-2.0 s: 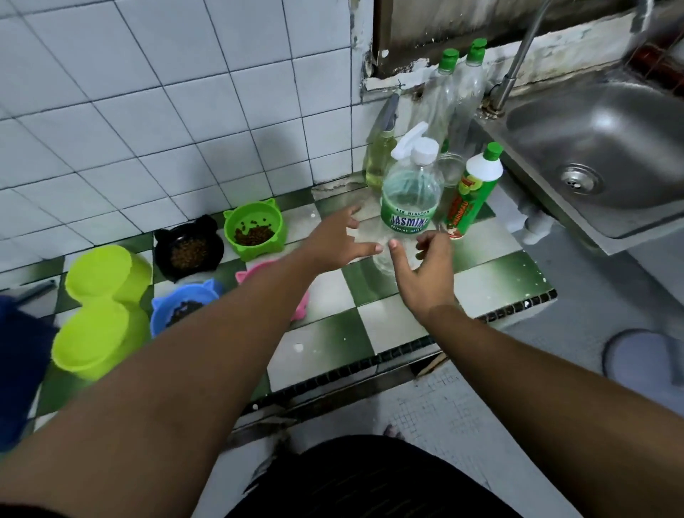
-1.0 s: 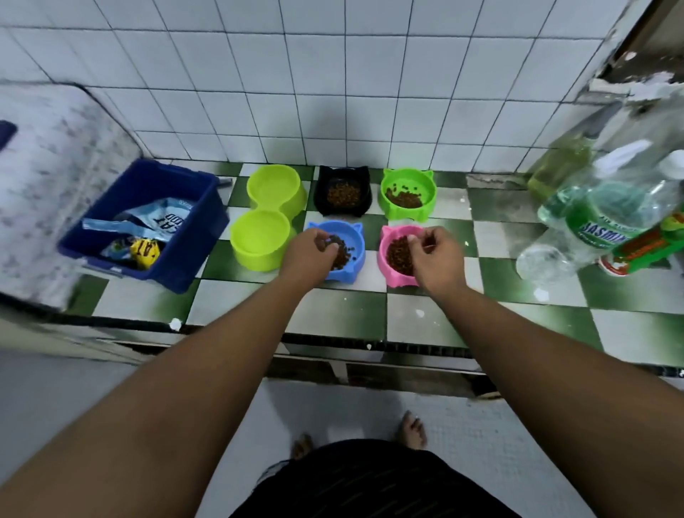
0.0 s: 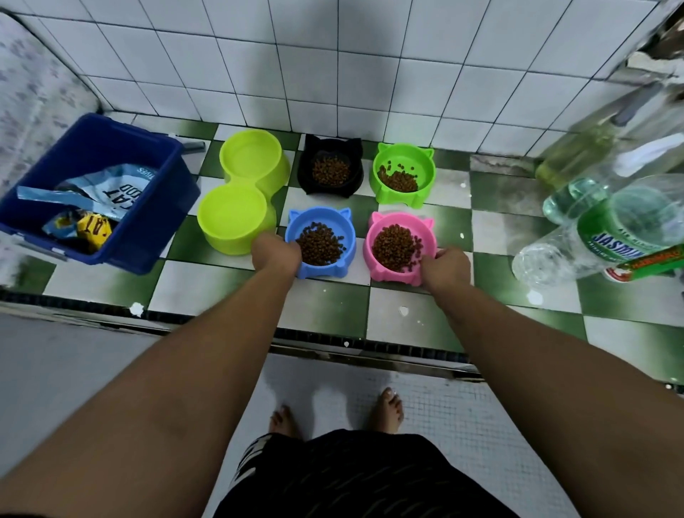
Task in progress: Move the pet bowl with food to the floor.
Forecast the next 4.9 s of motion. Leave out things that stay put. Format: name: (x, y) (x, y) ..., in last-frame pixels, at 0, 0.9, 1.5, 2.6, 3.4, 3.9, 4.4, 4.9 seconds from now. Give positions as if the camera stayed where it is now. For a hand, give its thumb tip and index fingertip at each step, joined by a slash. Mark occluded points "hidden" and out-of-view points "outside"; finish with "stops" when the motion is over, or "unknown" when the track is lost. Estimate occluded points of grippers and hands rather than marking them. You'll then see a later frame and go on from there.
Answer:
blue cat-ear pet bowl: (321, 241) (287, 253) (143, 350) outside outside outside outside outside
pink cat-ear pet bowl: (399, 247) (375, 255) (239, 283) outside outside outside outside outside
left hand: (293, 243)/(284, 247) (252, 249)/(251, 227) (97, 374)/(83, 354) outside outside outside outside outside
right hand: (427, 258)/(426, 264) (397, 261)/(408, 238) (270, 288)/(250, 256) outside outside outside outside outside

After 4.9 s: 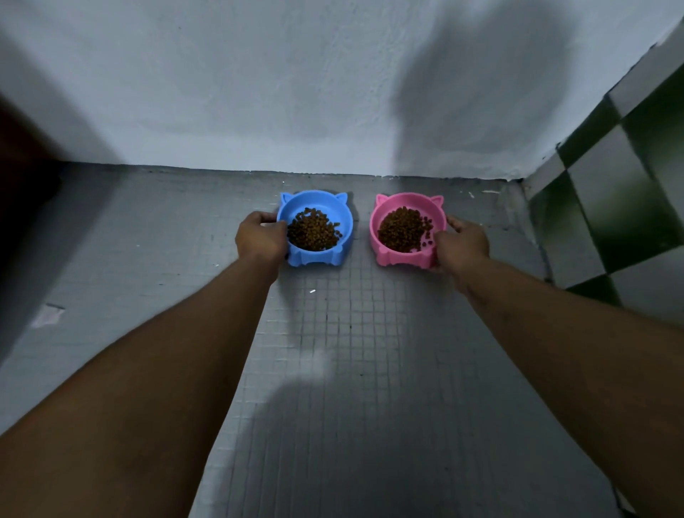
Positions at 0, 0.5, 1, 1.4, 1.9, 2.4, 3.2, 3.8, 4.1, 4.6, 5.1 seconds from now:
left hand: (282, 226)/(281, 223) (290, 227)/(280, 226) (288, 214)/(281, 205) (235, 159)/(241, 158) unknown
right hand: (436, 236)/(442, 214) (428, 244)/(442, 226) (444, 224)/(453, 214) (622, 168)/(566, 114) unknown

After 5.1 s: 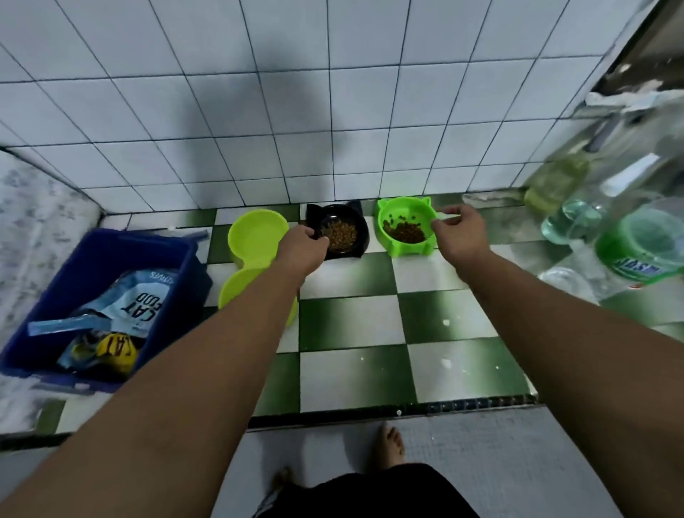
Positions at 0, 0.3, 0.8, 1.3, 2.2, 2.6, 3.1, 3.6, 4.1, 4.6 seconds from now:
black cat-ear pet bowl: (339, 231) (339, 231) (346, 231) (354, 233) (232, 311) outside outside outside outside outside
green cat-ear pet bowl: (406, 225) (406, 225) (409, 225) (423, 227) (339, 269) (41, 463) outside outside outside outside
left hand: (326, 236)/(312, 231) (322, 240)/(296, 225) (320, 236)/(307, 243) (326, 234)/(318, 220) (184, 330)/(172, 301) outside outside outside outside outside
right hand: (432, 222)/(441, 214) (435, 223)/(446, 220) (435, 230)/(437, 225) (454, 231)/(447, 213) (384, 271)/(370, 231) (87, 442)/(57, 414) outside outside outside outside

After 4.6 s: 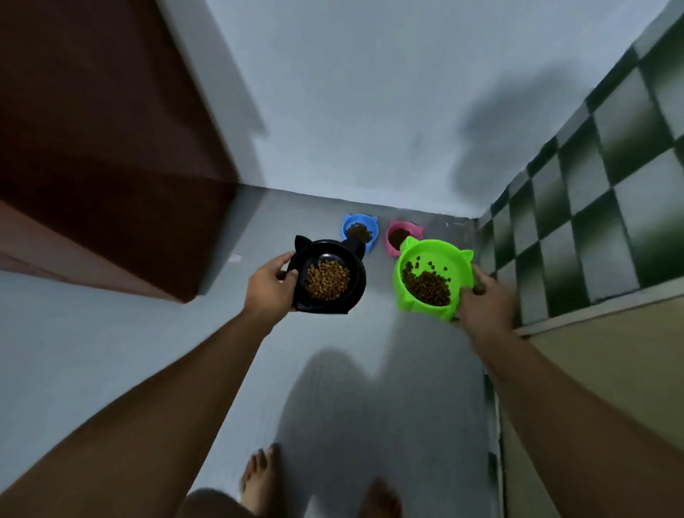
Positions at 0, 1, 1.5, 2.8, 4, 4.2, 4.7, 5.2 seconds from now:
black cat-ear pet bowl: (327, 276) (352, 285) stops
green cat-ear pet bowl: (433, 278) (399, 290) stops
left hand: (293, 272)/(295, 255) (338, 279)/(334, 273) (340, 280)/(333, 274) (339, 503)/(340, 445) unknown
right hand: (461, 292)/(468, 264) (416, 298)/(420, 284) (415, 298)/(417, 285) outside/(619, 463) unknown

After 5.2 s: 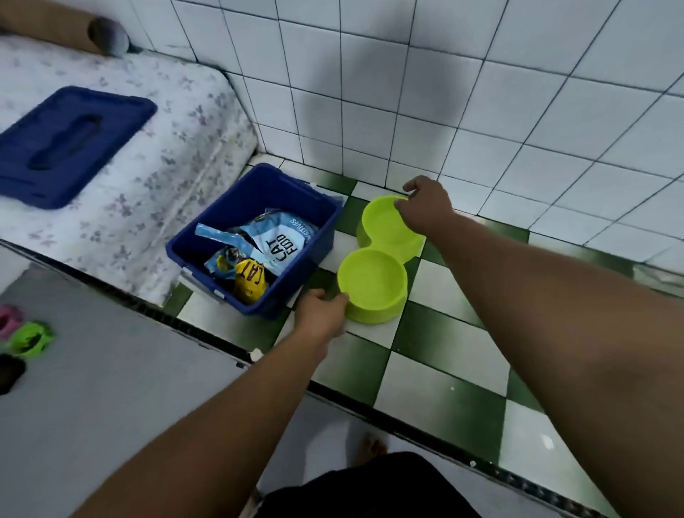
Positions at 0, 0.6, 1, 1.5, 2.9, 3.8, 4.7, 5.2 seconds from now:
lime green double pet bowl: (383, 254) (385, 253) (397, 265) (410, 273) outside outside outside outside
left hand: (348, 292)/(326, 291) (346, 287)/(343, 287) (338, 285)/(339, 286) (324, 252)/(336, 261) outside outside outside outside
right hand: (397, 202)/(403, 190) (407, 215)/(418, 203) (449, 224)/(449, 214) (497, 243)/(502, 255) outside/(24, 270) outside outside outside

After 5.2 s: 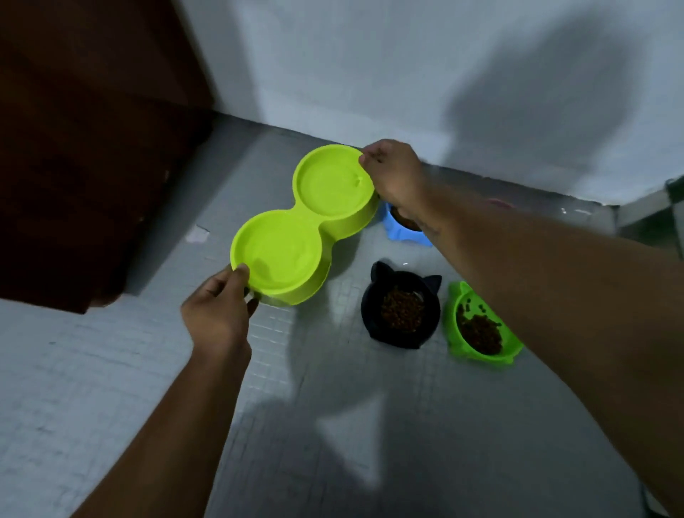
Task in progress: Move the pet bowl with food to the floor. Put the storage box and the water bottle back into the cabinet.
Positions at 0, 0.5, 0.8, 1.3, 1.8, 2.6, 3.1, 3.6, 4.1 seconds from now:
lime green double pet bowl: (308, 220) (306, 245) (306, 254) (304, 251) (161, 505) stops
left hand: (244, 266)/(247, 269) (280, 285)/(278, 283) (283, 288)/(290, 287) (290, 295)/(296, 293) (306, 261)/(284, 242) unknown
right hand: (361, 159)/(361, 161) (350, 188)/(347, 183) (354, 196)/(347, 190) (350, 192)/(346, 180) (381, 175)/(388, 162) unknown

